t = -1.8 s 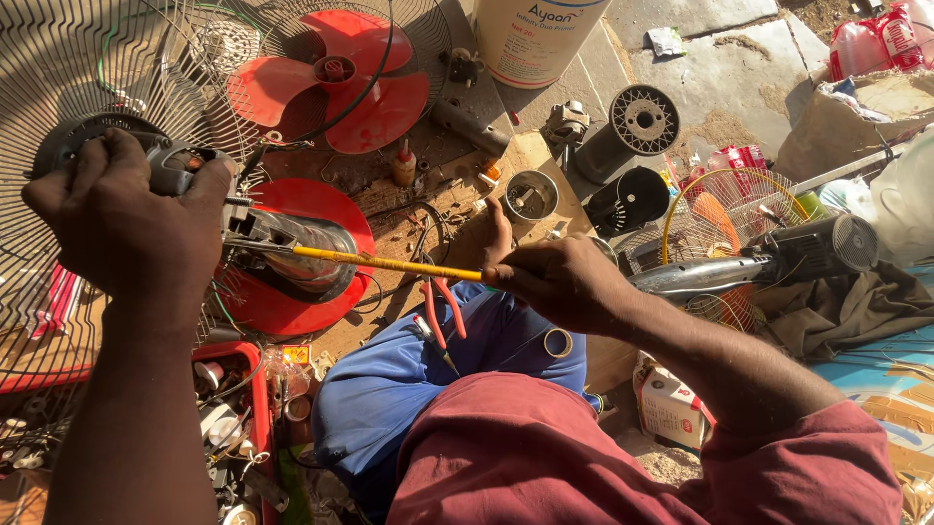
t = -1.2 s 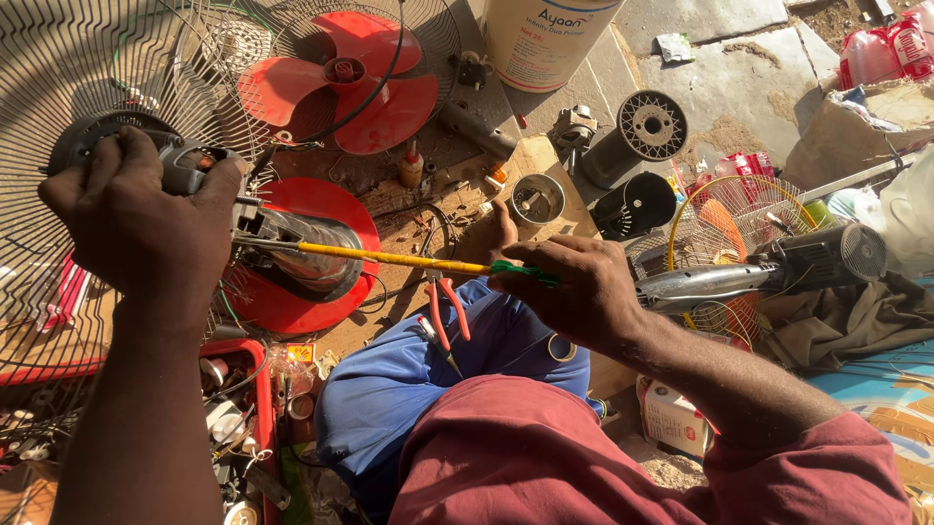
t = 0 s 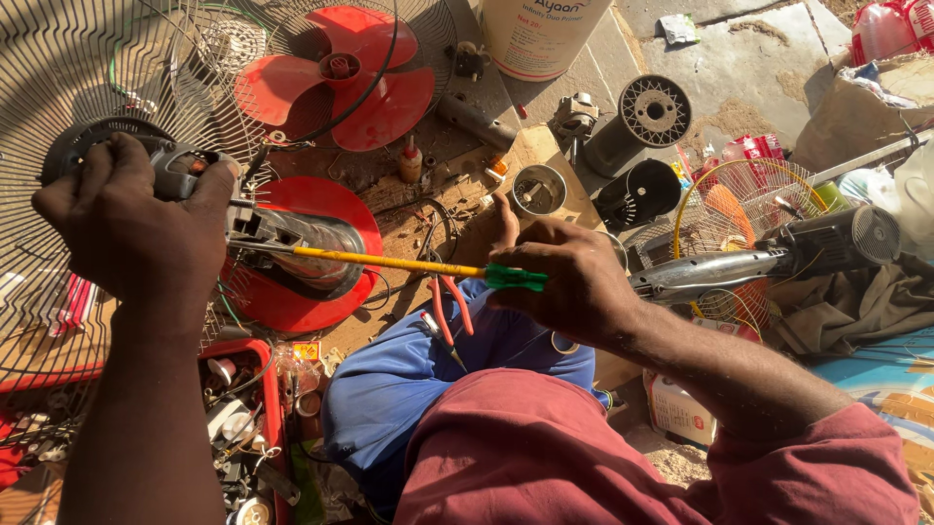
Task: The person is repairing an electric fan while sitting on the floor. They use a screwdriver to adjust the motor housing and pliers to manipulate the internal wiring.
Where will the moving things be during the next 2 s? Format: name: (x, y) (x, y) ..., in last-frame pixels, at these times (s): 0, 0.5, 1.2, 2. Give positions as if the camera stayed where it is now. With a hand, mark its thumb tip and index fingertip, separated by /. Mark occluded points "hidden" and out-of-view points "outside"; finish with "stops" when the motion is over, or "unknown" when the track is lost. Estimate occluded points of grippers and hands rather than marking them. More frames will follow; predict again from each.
right hand: (482, 295)/(487, 261) (490, 292)/(499, 282) (488, 299)/(493, 277) (486, 303)/(486, 273)

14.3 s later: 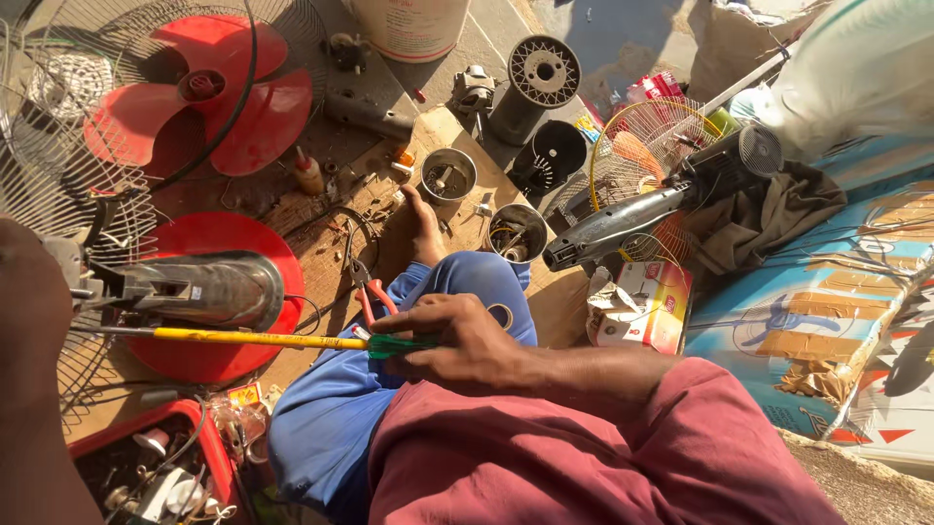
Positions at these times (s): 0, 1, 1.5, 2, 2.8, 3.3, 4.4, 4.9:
electric fan with wire guard and red base: (66, 270) (96, 271) (109, 279) (112, 274) (56, 254) outside (53, 247) (65, 249)
long yellow screwdriver with green handle: (270, 338) (45, 412) (106, 384) (138, 358) (279, 337) (320, 337) (76, 333) (76, 333)
left hand: (25, 190)/(12, 204) (17, 215)/(11, 245) (37, 227)/(24, 260) (21, 238)/(5, 258) (6, 177)/outside outside outside outside
right hand: (394, 362)/(369, 325) (413, 366)/(397, 344) (429, 369)/(408, 344) (433, 361)/(417, 343) (459, 321)/(451, 310) (497, 289)/(490, 290) (362, 331)/(364, 291) (366, 304)/(378, 289)

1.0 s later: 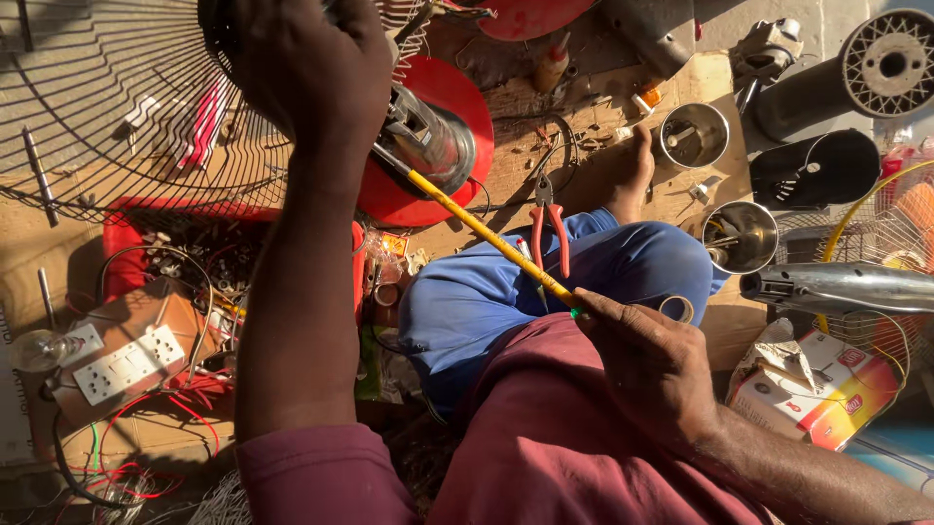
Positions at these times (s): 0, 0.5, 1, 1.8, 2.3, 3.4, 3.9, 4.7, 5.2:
electric fan with wire guard and red base: (372, 80) (373, 93) (377, 89) (350, 47) (275, 35) (346, 39) (347, 45) (355, 46) (372, 36)
long yellow screwdriver with green handle: (489, 236) (488, 224) (501, 207) (812, 306) (617, 271) (466, 152) stops
red-handled pliers: (547, 222) (547, 222) (547, 222) (547, 222) (547, 222) (543, 209) (545, 201) (616, 58) (492, 41)
left hand: outside/(321, 21) (342, 13)/(319, 40) (327, 19)/(308, 31) outside (139, 399)/(48, 288) outside (204, 45)/(192, 38) (205, 34)/(208, 51) (220, 23)/(231, 55)
right hand: (586, 322)/(582, 293) (595, 332)/(585, 296) (601, 327)/(588, 299) (629, 299)/(618, 282) (670, 286)/(656, 281) (517, 250)/(535, 214) (535, 228)/(550, 220) (582, 164)/(589, 109) (493, 140)/(481, 93)

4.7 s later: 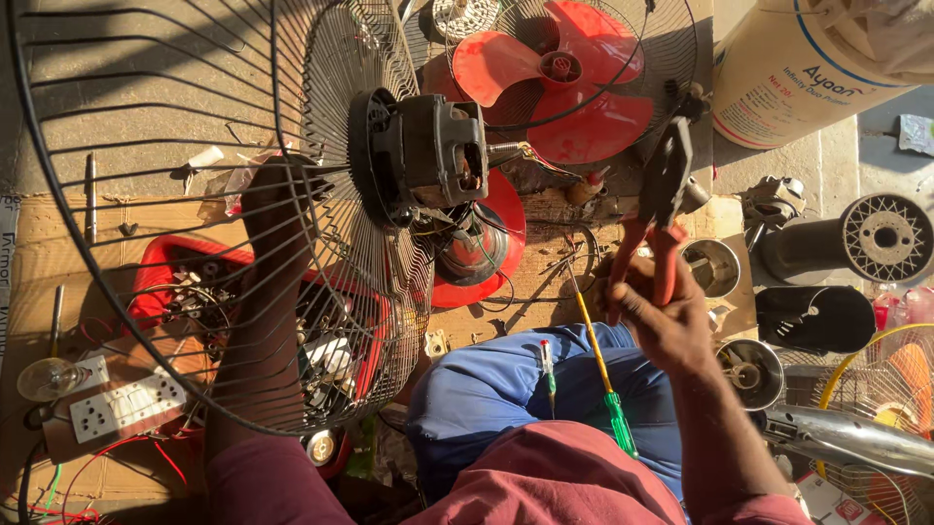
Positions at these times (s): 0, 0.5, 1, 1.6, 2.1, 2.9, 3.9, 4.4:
red-handled pliers: (660, 219) (556, 190) (495, 111) (581, 214) (561, 259) (559, 261) (554, 270) (548, 294)
left hand: (304, 137)/(300, 148) (317, 129)/(318, 153) (309, 121)/(317, 140) (316, 122)/(326, 142) (319, 133)/(333, 151) (340, 144)/(357, 161) (346, 155)/(368, 170) (332, 152)/(358, 166)
right hand: (615, 297)/(626, 248) (538, 264)/(533, 220) (488, 170)/(482, 133) (607, 247)/(536, 223) (583, 273)/(511, 271) (572, 272)/(520, 255) (560, 283)/(523, 266) (548, 298)/(522, 315)

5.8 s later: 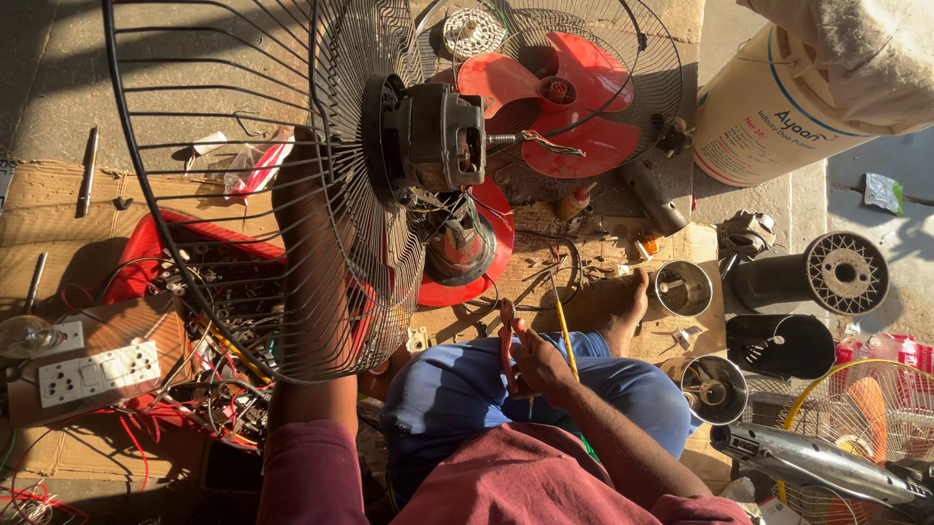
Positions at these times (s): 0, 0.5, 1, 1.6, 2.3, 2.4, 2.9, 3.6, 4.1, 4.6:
left hand: (329, 122)/(357, 138) (291, 115)/(321, 131) (298, 113)/(319, 131) (308, 114)/(320, 117) (310, 115)/(313, 93) (306, 121)/(314, 94) (319, 90)/(325, 142) (314, 108)/(320, 118) (322, 114)/(329, 127) (326, 157)/(302, 95)
right hand: (501, 340)/(501, 330) (545, 156)/(542, 126) (460, 149)/(452, 102) (461, 154)/(449, 109) (463, 153)/(451, 102) (461, 153)/(450, 98) (460, 154)/(444, 100) (452, 157)/(433, 104) stops

